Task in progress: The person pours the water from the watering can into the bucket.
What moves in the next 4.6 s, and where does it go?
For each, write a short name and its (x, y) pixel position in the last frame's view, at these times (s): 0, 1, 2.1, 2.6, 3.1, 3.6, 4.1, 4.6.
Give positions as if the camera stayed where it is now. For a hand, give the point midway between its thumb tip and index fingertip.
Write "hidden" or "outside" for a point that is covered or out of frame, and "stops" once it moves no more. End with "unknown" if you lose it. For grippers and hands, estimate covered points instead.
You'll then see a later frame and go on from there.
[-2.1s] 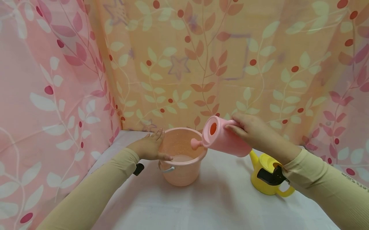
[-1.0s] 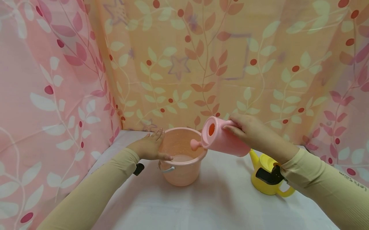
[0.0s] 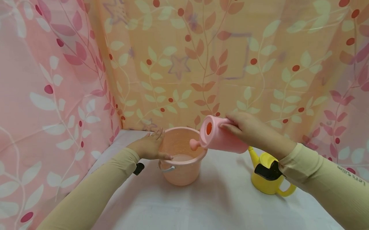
pink watering can: (224, 135) (222, 131) (222, 126) (222, 125) (222, 123) (221, 124) stops
right hand: (225, 129) (222, 124) (220, 118) stops

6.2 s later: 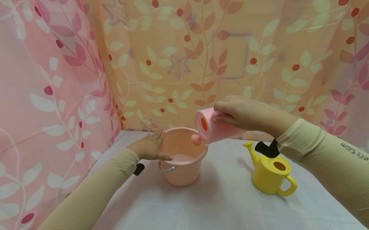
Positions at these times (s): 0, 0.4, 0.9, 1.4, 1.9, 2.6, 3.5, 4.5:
pink watering can: (219, 127) (219, 127) (220, 127) (222, 127) (225, 129) (231, 133) (233, 135) (234, 143)
right hand: (220, 121) (220, 121) (221, 121) (223, 122) (228, 122) (237, 125) (245, 125) (252, 136)

